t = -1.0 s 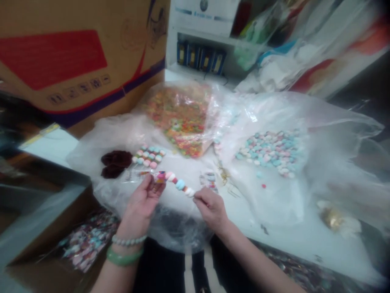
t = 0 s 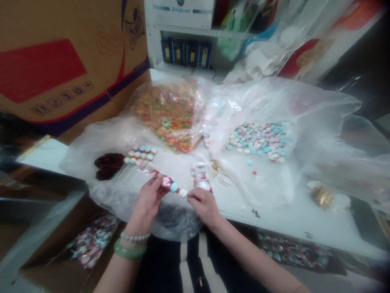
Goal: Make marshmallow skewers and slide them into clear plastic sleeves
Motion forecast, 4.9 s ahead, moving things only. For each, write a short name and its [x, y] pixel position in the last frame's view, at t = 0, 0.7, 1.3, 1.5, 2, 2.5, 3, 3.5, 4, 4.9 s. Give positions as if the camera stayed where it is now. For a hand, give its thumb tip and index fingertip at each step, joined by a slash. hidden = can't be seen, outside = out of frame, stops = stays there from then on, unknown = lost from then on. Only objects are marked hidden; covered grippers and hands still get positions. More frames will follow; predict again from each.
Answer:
left hand: [166, 176]/[165, 178] [169, 177]/[170, 181] [158, 174]/[159, 173] [156, 174]/[159, 173] [156, 169]/[157, 171] [167, 172]/[167, 172] [163, 175]/[168, 178] [168, 175]/[173, 180] [153, 170]/[160, 170] [154, 165]/[163, 168]
right hand: [190, 198]/[186, 202] [176, 201]/[181, 201] [184, 194]/[183, 199] [185, 193]/[184, 197] [183, 195]/[182, 199] [185, 201]/[184, 201] [184, 198]/[183, 201] [179, 198]/[179, 201] [182, 198]/[182, 200] [180, 201]/[179, 200]

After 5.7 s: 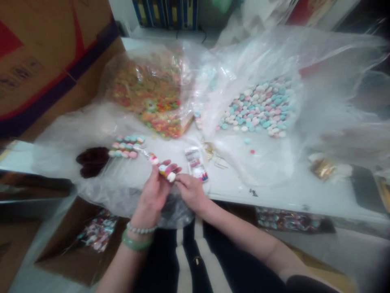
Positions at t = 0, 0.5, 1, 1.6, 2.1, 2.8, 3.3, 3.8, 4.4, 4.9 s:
pastel marshmallow skewer: [163, 168] [156, 164] [150, 173] [158, 167] [158, 164] [155, 169] [156, 172] [158, 164] [157, 165] [161, 165]
clear printed plastic sleeve: [152, 159] [151, 158] [142, 168] [152, 162] [154, 160] [150, 167] [150, 171] [156, 163] [157, 165] [162, 165]
left hand: [156, 162]/[167, 162] [155, 162]/[162, 161] [137, 159]/[140, 161] [154, 160]/[159, 164] [165, 166]/[165, 169] [148, 158]/[156, 161] [152, 163]/[156, 165] [155, 160]/[161, 162] [167, 166]/[163, 166] [178, 172]/[175, 171]

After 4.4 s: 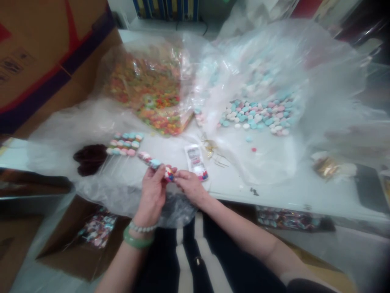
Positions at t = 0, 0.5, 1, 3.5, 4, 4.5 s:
pastel marshmallow skewer: [156, 164] [160, 164] [154, 166] [134, 180] [121, 188] [169, 170]
clear printed plastic sleeve: [155, 164] [161, 164] [156, 167] [135, 180] [122, 189] [168, 171]
left hand: [166, 165]/[162, 165] [177, 171]/[174, 170] [178, 176]/[171, 178] [153, 191]/[159, 193] [151, 191]/[155, 184] [179, 187]/[179, 192]

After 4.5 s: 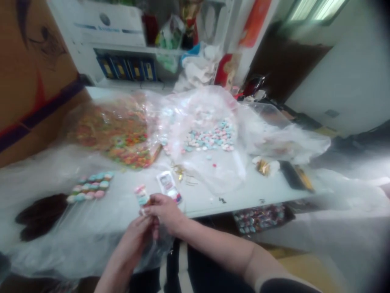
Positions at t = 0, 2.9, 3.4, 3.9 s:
pastel marshmallow skewer: [143, 199] hidden hidden [255, 260]
clear printed plastic sleeve: [143, 200] hidden hidden [258, 257]

